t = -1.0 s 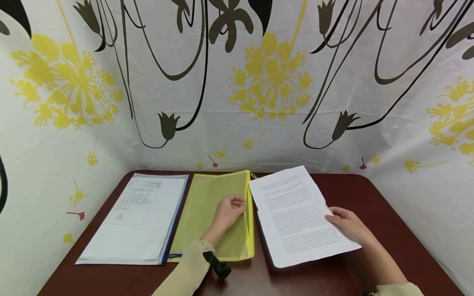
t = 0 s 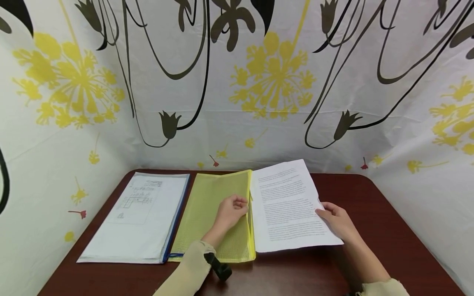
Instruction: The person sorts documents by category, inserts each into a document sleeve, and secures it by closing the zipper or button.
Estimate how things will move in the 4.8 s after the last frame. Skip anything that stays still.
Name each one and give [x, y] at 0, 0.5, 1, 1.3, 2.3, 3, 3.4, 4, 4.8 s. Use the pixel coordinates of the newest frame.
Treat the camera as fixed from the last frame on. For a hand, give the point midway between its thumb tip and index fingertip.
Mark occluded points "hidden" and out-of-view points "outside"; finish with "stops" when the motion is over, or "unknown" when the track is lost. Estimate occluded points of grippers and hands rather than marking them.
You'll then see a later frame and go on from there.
white printed paper sheet: [289, 207] [287, 206] [282, 206] [275, 210] [259, 211] [236, 214] [228, 215] [219, 216] [219, 217]
right hand: [319, 207] [317, 205] [311, 206] [307, 206] [295, 208] [271, 212] [263, 212] [256, 210] [265, 174]

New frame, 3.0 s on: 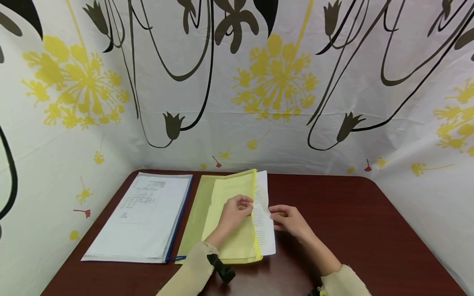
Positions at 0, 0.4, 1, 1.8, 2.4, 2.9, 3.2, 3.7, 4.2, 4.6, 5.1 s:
white printed paper sheet: [238, 215] [230, 215] [221, 216] stops
left hand: [256, 205] [258, 205] [258, 204] [256, 204] [255, 205] [256, 207] [257, 209] [262, 214] [260, 193] [260, 181] [257, 185]
right hand: [273, 213] [265, 213] [258, 211] [268, 176] [264, 172] [269, 176] [271, 180] [273, 185] [273, 185] [273, 186] [272, 188]

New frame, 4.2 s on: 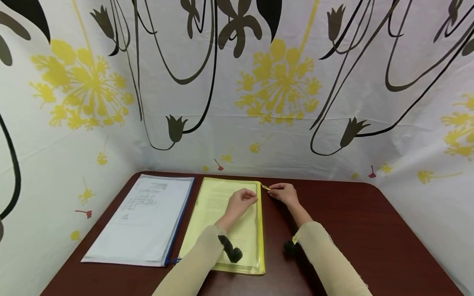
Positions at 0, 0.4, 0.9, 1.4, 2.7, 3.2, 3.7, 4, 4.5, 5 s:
left hand: [262, 197] [262, 185] stops
right hand: [275, 189] [274, 190] [273, 193] [274, 194] [280, 196] [278, 199] [280, 204] [282, 207] [284, 212] [285, 215]

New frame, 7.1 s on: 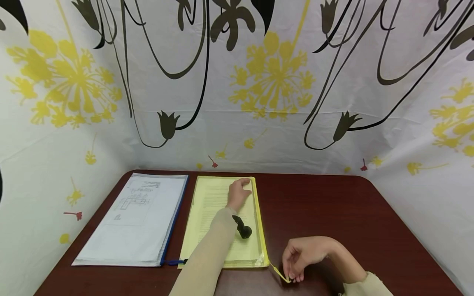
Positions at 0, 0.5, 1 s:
right hand: [295, 277] [293, 259] [292, 258]

